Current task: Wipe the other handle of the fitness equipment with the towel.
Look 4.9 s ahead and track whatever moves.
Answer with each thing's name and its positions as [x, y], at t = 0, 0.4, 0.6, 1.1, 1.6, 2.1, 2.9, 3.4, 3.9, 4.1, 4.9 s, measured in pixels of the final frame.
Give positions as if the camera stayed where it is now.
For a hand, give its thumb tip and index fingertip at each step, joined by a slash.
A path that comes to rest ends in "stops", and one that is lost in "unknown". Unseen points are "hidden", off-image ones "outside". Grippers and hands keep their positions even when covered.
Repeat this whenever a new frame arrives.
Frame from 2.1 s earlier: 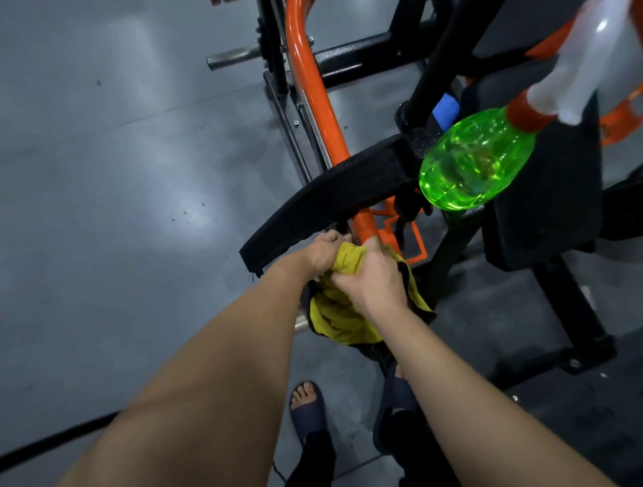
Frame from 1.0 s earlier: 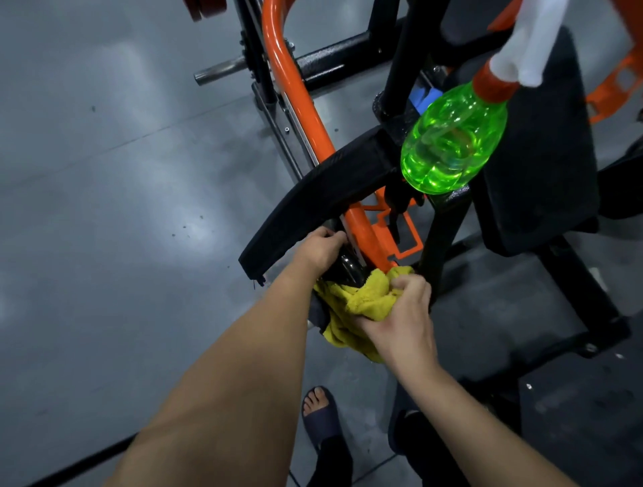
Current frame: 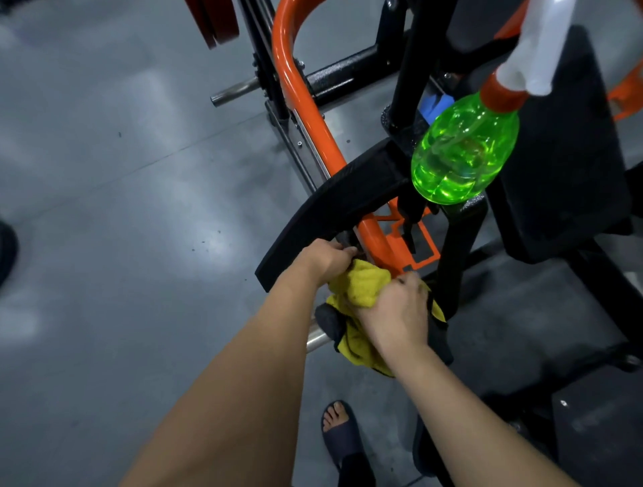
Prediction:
yellow and black towel: [362, 311] [371, 319] [369, 319] [375, 320] [374, 332] [377, 333] [379, 335] [377, 328] [374, 328] [387, 341] [382, 334]
small black weight plate: hidden hidden hidden hidden hidden hidden hidden hidden hidden [367, 300] [349, 294]
left hand: [362, 247]/[344, 246] [371, 257]/[351, 242] [381, 257]/[365, 247] [370, 252]/[362, 247] [379, 251]/[353, 236] [373, 252]/[356, 241] [387, 266]/[355, 241] [377, 262]/[357, 241] [375, 256]/[353, 241] [371, 254]/[352, 241] [346, 265]/[324, 249]
right hand: [348, 298]/[383, 294] [351, 294]/[370, 268] [363, 295]/[381, 262] [373, 310]/[381, 276] [346, 298]/[372, 275] [358, 303]/[379, 293] [382, 340]/[386, 320] [373, 351]/[390, 320] [365, 325]/[386, 284] [383, 370]/[404, 315] [391, 367]/[395, 301]

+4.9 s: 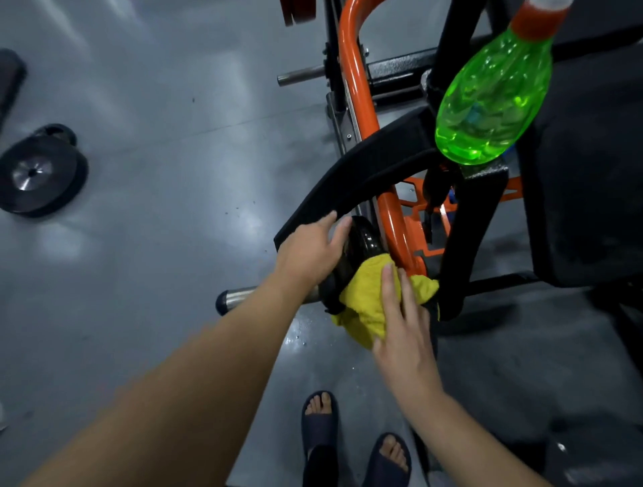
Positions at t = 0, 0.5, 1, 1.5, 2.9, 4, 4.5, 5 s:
yellow and black towel: [372, 299] [372, 294] [361, 281] [359, 281] [365, 288] [377, 312] [381, 321] [368, 291]
small black weight plate: [350, 256] [345, 267] hidden hidden [362, 250] [363, 273] stops
left hand: [352, 222]/[337, 209] [396, 220]/[382, 216] [366, 216]/[364, 226] [361, 213]/[359, 223] [372, 218]/[368, 223] [382, 215]/[367, 206] [373, 222]/[362, 208] [402, 226]/[385, 216]
right hand: [373, 337]/[392, 265] [383, 335]/[379, 264] [355, 281]/[387, 250] [351, 258]/[382, 248] [356, 301]/[384, 276] [370, 332]/[397, 294] [374, 344]/[399, 308] [364, 292]/[394, 257]

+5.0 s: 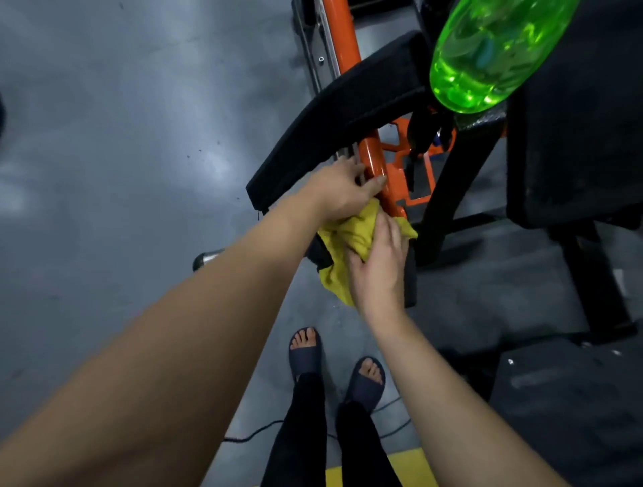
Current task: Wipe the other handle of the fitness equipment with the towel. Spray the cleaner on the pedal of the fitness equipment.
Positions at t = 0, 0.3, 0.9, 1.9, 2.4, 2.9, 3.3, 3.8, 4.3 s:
yellow and black towel: [352, 246] [357, 273] [364, 283] outside [392, 183] [506, 32] outside outside outside
green spray bottle: [500, 45] [500, 45] [500, 45] [500, 45] [507, 21] [483, 67] outside outside outside
small black weight plate: [349, 226] [351, 226] [352, 230] [320, 209] stops
left hand: [387, 178]/[368, 164] [379, 185]/[367, 182] [355, 189]/[351, 163] [258, 377]/[545, 419] [364, 76]/[388, 108] outside outside outside outside
right hand: [348, 248]/[378, 210] [352, 289]/[369, 267] [365, 310]/[378, 282] unknown

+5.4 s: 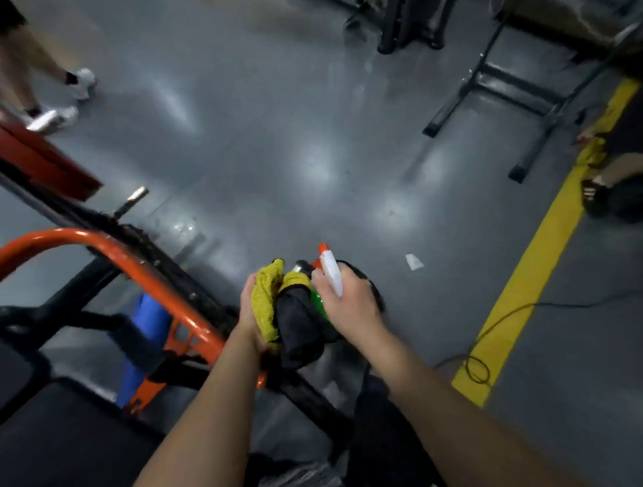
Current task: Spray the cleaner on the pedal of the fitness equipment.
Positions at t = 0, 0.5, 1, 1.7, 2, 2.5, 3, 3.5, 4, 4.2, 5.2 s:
yellow and black towel: [286, 311] outside outside outside outside outside outside outside outside outside outside
green spray bottle: [323, 294] outside outside outside outside outside outside outside outside outside outside
left hand: [280, 268]/[292, 286] outside outside outside unknown
right hand: [312, 273]/[321, 282] outside outside outside outside outside outside outside outside outside outside

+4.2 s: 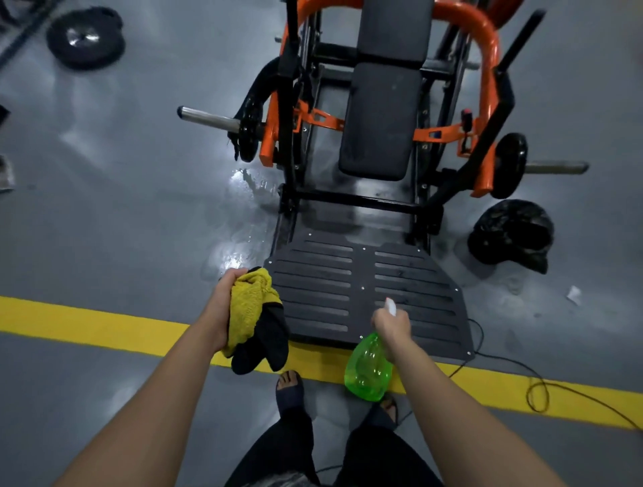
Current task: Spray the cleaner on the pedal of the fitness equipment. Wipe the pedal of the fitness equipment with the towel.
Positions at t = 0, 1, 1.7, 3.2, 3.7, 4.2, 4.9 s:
yellow and black towel: [256, 319] [444, 402] outside [340, 353] [354, 361] [376, 363] [394, 378]
green spray bottle: [370, 363] [541, 459] outside [360, 339] [365, 341] stops
left hand: [249, 271]/[265, 293] [440, 346]/[453, 374] [366, 441]/[374, 478] [350, 337]/[348, 338] [356, 339]/[360, 347] [391, 345]/[392, 343] [426, 370]/[406, 356]
right hand: [378, 319]/[385, 309] [524, 406]/[518, 407] outside [356, 328]/[361, 334] [368, 354]/[367, 359] [389, 357]/[382, 364] [402, 371]/[397, 362]

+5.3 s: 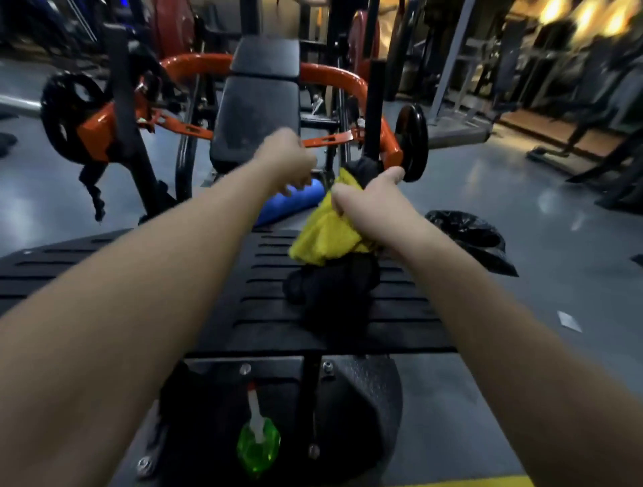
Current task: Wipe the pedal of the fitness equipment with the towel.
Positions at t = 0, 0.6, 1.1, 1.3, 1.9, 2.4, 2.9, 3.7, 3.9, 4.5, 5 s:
yellow and black towel: [337, 241] [337, 257] [344, 257] [343, 255] [354, 258] [398, 295] [399, 271] [426, 292] [410, 275] [396, 263] [400, 264]
left hand: [313, 155]/[308, 171] [302, 246]/[288, 242] [311, 252]/[300, 251] [313, 248]/[301, 249] [337, 277]/[315, 259] [346, 287]/[322, 265] [345, 289]/[323, 264] [347, 288]/[323, 265] [348, 289]/[325, 264] [352, 287]/[326, 263] [350, 284]/[326, 263]
right hand: [336, 192]/[375, 182] [329, 244]/[341, 207] [332, 270]/[338, 217] [333, 267]/[340, 215] [352, 265]/[357, 235] [410, 281]/[400, 258] [383, 282]/[402, 246] [413, 298]/[425, 269] [391, 276]/[415, 258] [380, 266]/[397, 250] [384, 275]/[400, 255]

